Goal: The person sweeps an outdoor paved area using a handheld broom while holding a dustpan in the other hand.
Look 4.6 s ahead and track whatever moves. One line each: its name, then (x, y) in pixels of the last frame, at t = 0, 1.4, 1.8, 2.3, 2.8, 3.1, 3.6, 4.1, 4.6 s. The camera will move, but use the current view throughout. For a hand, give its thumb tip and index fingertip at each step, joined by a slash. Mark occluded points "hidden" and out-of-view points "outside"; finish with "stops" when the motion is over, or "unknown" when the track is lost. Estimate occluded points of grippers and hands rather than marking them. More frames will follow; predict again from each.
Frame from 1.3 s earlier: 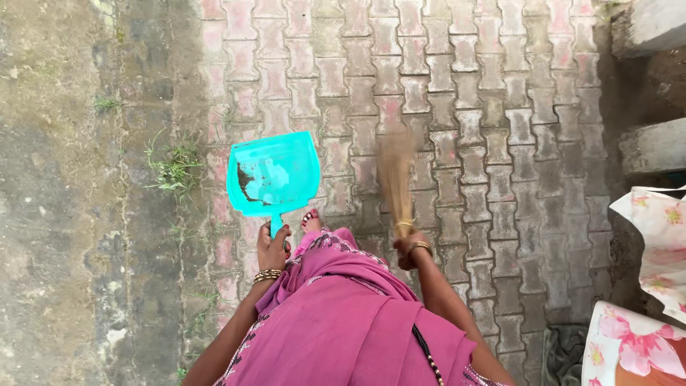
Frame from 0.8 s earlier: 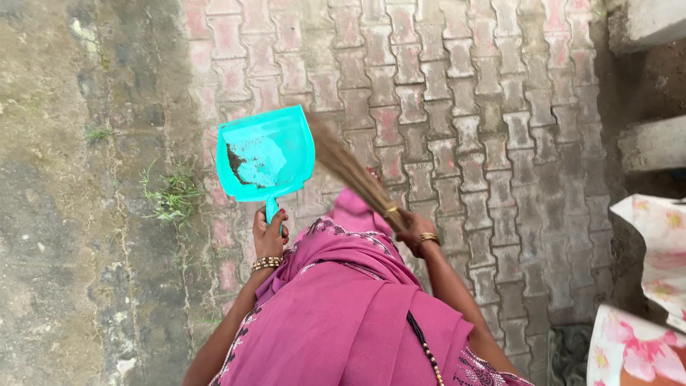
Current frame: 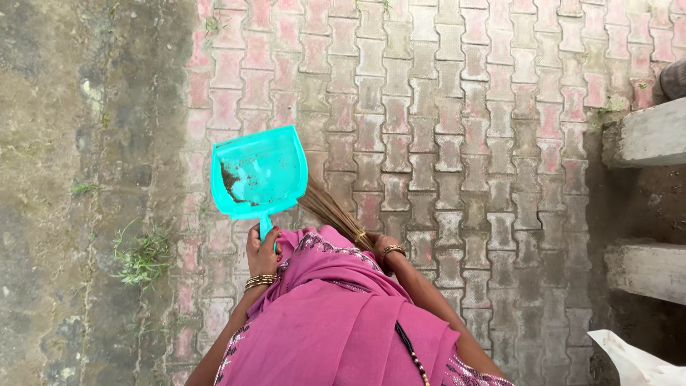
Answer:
turquoise plastic dustpan: (259, 176) (256, 3) outside outside outside outside outside outside outside
straw hand broom: (338, 218) (358, 62) (446, 35) (383, 12) outside outside outside outside outside
left hand: (276, 229)/(271, 228) (260, 50)/(258, 54) (289, 14)/(284, 21) outside outside outside outside outside outside
right hand: (364, 253)/(368, 234) (389, 131)/(402, 105) (422, 69)/(433, 71) (425, 52)/(422, 31) outside outside outside outside outside

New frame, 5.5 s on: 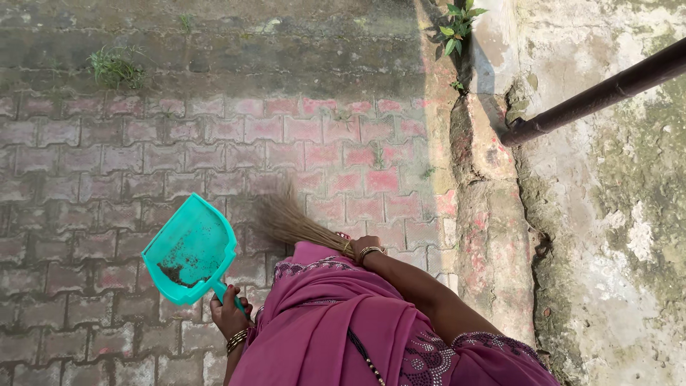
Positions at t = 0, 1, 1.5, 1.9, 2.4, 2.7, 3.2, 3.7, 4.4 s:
turquoise plastic dustpan: (192, 253) (156, 350) outside outside (4, 379) outside outside outside outside
straw hand broom: (309, 229) (274, 173) (208, 281) (186, 160) (136, 239) (93, 186) (69, 153) (1, 241) outside
left hand: (230, 288)/(227, 290) (217, 346)/(217, 350) (127, 381)/(129, 384) outside (72, 349)/(80, 354) (43, 329)/(53, 334) outside/(10, 351) outside outside
right hand: (352, 258)/(354, 246) (318, 202)/(316, 184) (262, 235)/(247, 231) (235, 187)/(243, 170) (195, 196)/(183, 192) (171, 147)/(152, 138) (122, 159)/(120, 144) (71, 195)/(50, 186) outside

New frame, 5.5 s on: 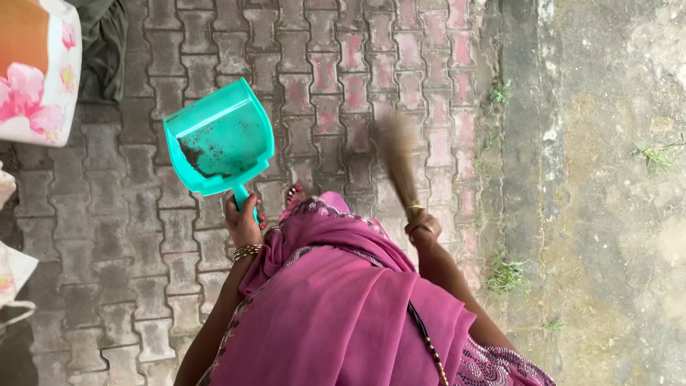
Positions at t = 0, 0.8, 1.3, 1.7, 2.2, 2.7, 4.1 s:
turquoise plastic dustpan: (220, 142) (191, 72) outside outside outside outside outside
straw hand broom: (403, 177) (449, 73) (338, 52) outside outside outside outside
left hand: (252, 196)/(247, 196) (227, 127)/(224, 129) (262, 30)/(258, 35) outside outside outside outside
right hand: (411, 218)/(419, 218) (441, 130)/(453, 131) (381, 83)/(392, 87) (434, 50)/(446, 44) outside outside outside

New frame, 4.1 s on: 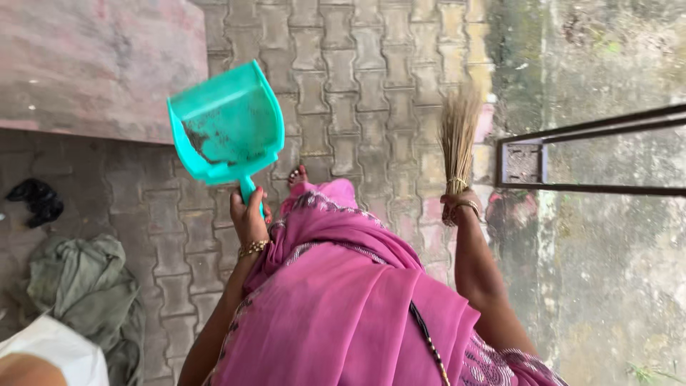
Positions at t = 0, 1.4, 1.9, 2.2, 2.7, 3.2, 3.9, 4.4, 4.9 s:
turquoise plastic dustpan: (227, 128) outside outside outside outside outside outside outside outside
straw hand broom: (458, 155) (356, 29) outside outside outside outside outside outside outside
left hand: (258, 188)/(254, 189) outside outside outside outside outside outside outside outside
right hand: (439, 198)/(457, 190) (388, 79)/(395, 66) (437, 5)/outside outside outside outside outside outside outside

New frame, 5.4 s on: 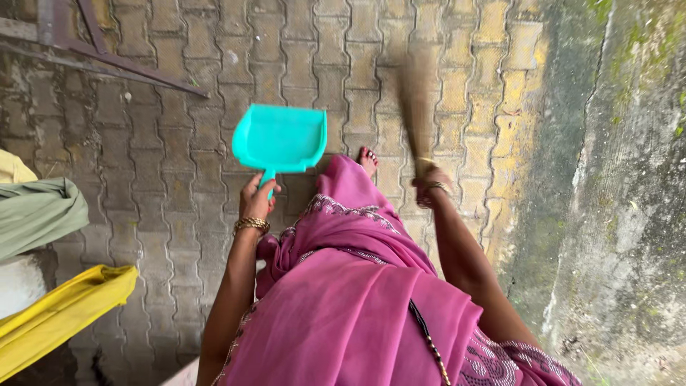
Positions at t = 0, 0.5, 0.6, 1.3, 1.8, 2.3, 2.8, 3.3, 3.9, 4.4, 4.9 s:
turquoise plastic dustpan: (279, 142) (299, 22) (299, 7) outside outside outside outside outside outside outside outside
straw hand broom: (418, 123) (385, 117) (413, 86) (375, 13) outside outside outside outside outside (305, 53) (329, 49)
left hand: (273, 180)/(274, 173) (300, 84)/(298, 79) (298, 77)/(296, 70) outside outside outside outside outside outside outside outside
right hand: (410, 182)/(429, 173) (429, 176)/(433, 146) (453, 163)/(464, 137) (402, 62)/(413, 57) outside outside outside outside outside outside/(250, 17) outside

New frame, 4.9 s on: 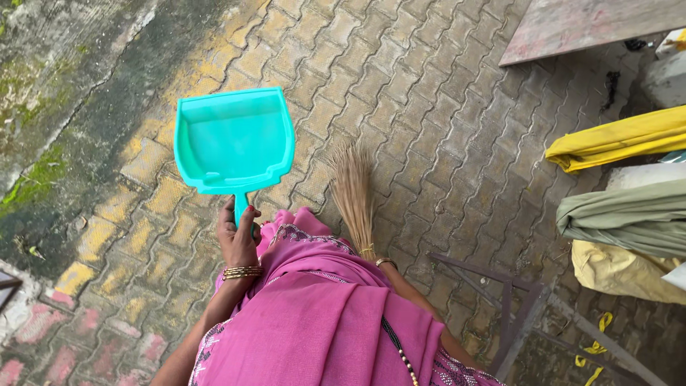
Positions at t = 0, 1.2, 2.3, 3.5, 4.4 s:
turquoise plastic dustpan: (235, 145) (270, 52) outside outside outside
straw hand broom: (357, 209) (352, 163) (435, 115) outside outside
left hand: (248, 208)/(239, 195) (271, 107)/(264, 99) (349, 1)/outside outside outside
right hand: (361, 273)/(371, 263) (360, 211)/(371, 199) (416, 153)/(427, 151) (454, 33)/(458, 34) outside

